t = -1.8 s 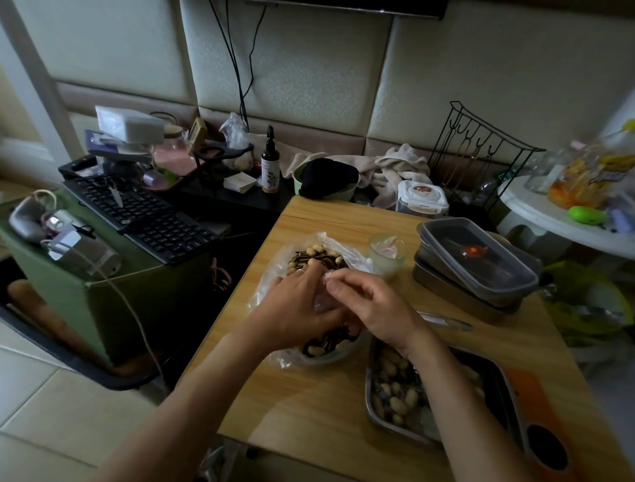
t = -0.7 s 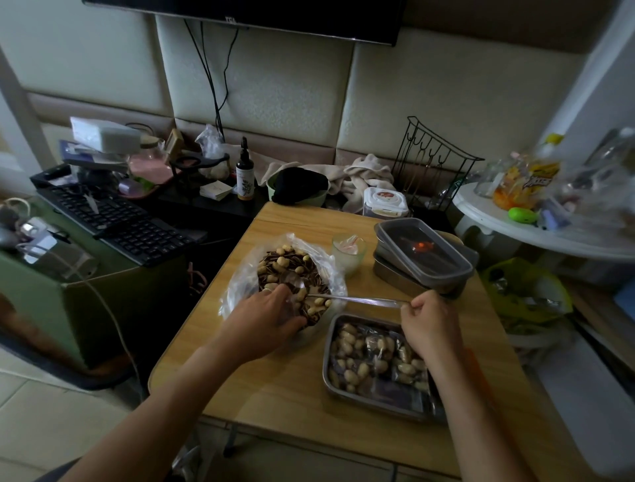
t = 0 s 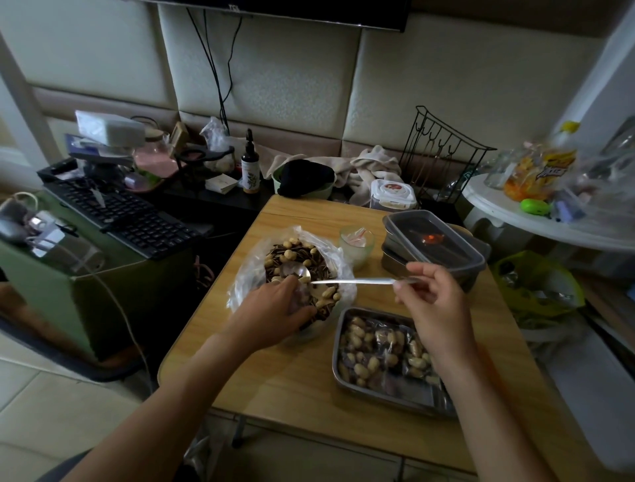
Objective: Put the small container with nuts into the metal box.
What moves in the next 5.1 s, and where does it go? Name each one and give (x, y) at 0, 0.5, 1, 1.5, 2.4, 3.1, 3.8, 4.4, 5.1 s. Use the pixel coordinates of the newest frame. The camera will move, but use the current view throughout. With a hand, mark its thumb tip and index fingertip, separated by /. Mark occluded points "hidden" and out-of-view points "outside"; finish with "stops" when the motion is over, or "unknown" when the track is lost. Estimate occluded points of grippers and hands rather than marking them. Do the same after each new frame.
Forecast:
small clear zip bag: (301, 292) (288, 281) (290, 290) (290, 290) (290, 279) (298, 267) (292, 266) (298, 260) (290, 263)
long metal spoon: (359, 281) (355, 264) (358, 257) (353, 248) (369, 256) (354, 228) (336, 226) (340, 226) (365, 226)
left hand: (315, 306)/(300, 293) (306, 287)/(289, 275) (306, 299)/(286, 290) (305, 297)/(289, 287) (308, 292)/(287, 263) (317, 274)/(293, 266) (320, 261)/(299, 257) (319, 265)/(297, 255) (304, 262)/(292, 255)
right hand: (397, 282)/(407, 265) (373, 246)/(363, 260) (382, 241)/(371, 252) (371, 234)/(367, 242) (406, 236)/(384, 246) (373, 216)/(357, 218) (361, 214)/(346, 218) (359, 218)/(347, 222) (391, 210)/(379, 222)

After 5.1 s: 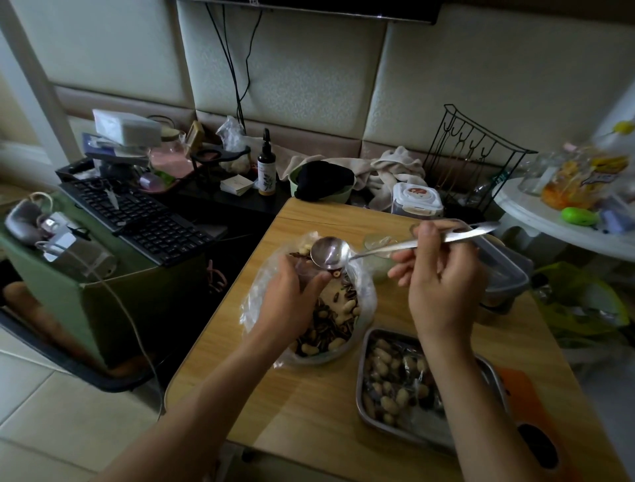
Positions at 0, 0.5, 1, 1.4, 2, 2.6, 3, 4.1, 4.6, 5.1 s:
small clear zip bag: (309, 276) (309, 294) (309, 292) (318, 294) (325, 289) (331, 281) (327, 281) (308, 283) (314, 285) (320, 283)
long metal spoon: (402, 244) (372, 270) (371, 267) (387, 266) (417, 253) (401, 249) (396, 253) (377, 270) (372, 267) (401, 254)
left hand: (325, 276)/(311, 268) (333, 294)/(319, 289) (329, 290)/(315, 290) (340, 308)/(314, 293) (343, 292)/(322, 287) (351, 284)/(328, 282) (351, 277)/(329, 266) (327, 279)/(315, 279) (336, 287)/(316, 287) (338, 287)/(321, 283)
right hand: (430, 225)/(413, 236) (397, 250)/(382, 262) (391, 245)/(386, 253) (409, 247)/(392, 258) (456, 229)/(431, 237) (425, 239)/(404, 241) (421, 238)/(399, 243) (408, 252)/(400, 258) (383, 252)/(379, 257) (432, 234)/(411, 241)

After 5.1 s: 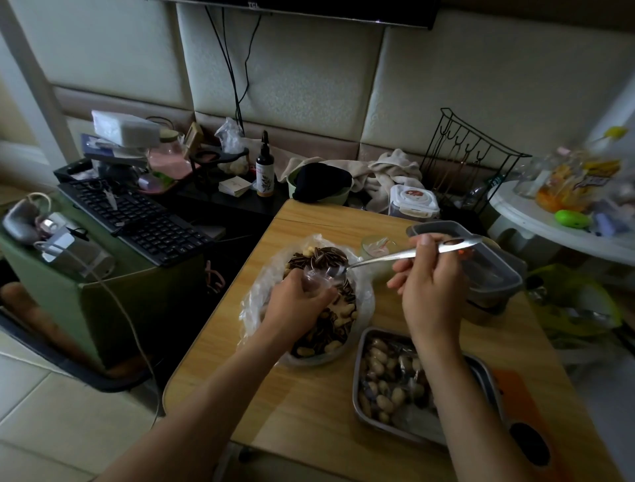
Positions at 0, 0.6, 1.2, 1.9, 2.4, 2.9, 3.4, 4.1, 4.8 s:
long metal spoon: (397, 255) (400, 253) (401, 254) (398, 253) (386, 267) (376, 271) (367, 265) (404, 251) (402, 254)
left hand: (335, 288)/(318, 283) (344, 284)/(326, 282) (344, 280)/(324, 274) (342, 279)/(320, 268) (321, 279)/(303, 273) (327, 284)/(313, 283) (329, 286)/(313, 283) (331, 285)/(316, 282) (344, 278)/(329, 275)
right hand: (427, 236)/(407, 243) (412, 237)/(394, 240) (415, 238)/(394, 241) (414, 235)/(393, 241) (425, 241)/(409, 253) (414, 255)/(407, 260) (382, 251)/(375, 260) (442, 230)/(417, 240) (413, 240)/(392, 248)

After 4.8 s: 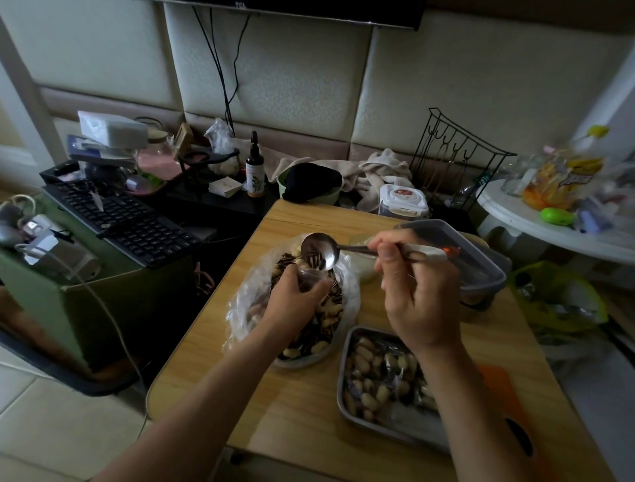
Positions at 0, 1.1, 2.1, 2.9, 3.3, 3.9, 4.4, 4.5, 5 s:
long metal spoon: (371, 250) (365, 286) (394, 309) stops
left hand: (330, 277)/(316, 275) (322, 276)/(309, 265) (329, 306)/(309, 272) (327, 286)/(325, 283) (318, 278)/(324, 280) (321, 279)/(330, 283) (321, 277)/(326, 281) (321, 277)/(326, 282) (318, 276)/(320, 280)
right hand: (393, 238)/(374, 246) (396, 269)/(382, 282) (324, 277)/(321, 278) (335, 279)/(330, 282) (329, 275)/(330, 275) (333, 272)/(329, 278) (332, 271)/(328, 279) (330, 271)/(328, 280) (325, 273)/(323, 280)

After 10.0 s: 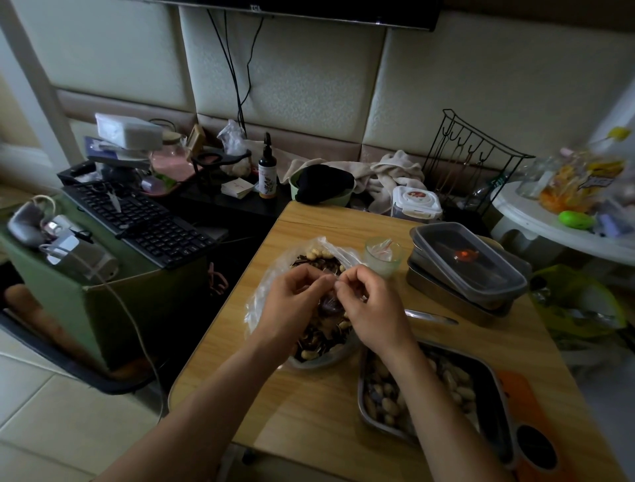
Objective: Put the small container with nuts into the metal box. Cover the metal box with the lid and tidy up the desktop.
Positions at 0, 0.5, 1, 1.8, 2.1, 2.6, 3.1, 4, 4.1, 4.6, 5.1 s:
small clear zip bag: (330, 298) (332, 292) (360, 300) (454, 409) (456, 411) (462, 421) (465, 431) (459, 433) (459, 433) hidden hidden
translucent lid with orange valve: (466, 257) (466, 257) (466, 257) (466, 257) (466, 257) (466, 257) (466, 257) (474, 319) (458, 333) (417, 372) (417, 374)
left hand: (331, 275)/(333, 286) (325, 271)/(327, 278) (369, 311)/(370, 277) (458, 433)/(445, 378) (448, 421)/(441, 386) (442, 412)/(468, 398) (448, 421)/(464, 411) (416, 330)/(406, 294) (417, 327)/(411, 326) (372, 329)/(371, 336) (374, 325)/(370, 336)
right hand: (337, 281)/(338, 290) (344, 274)/(343, 284) (379, 281)/(383, 280) (463, 413)/(458, 399) (457, 410)/(464, 413) (460, 408)/(486, 445) (510, 325)/(502, 338) (605, 314)/(593, 313) (579, 320)/(561, 328) (503, 356)/(507, 388) (512, 351)/(497, 364)

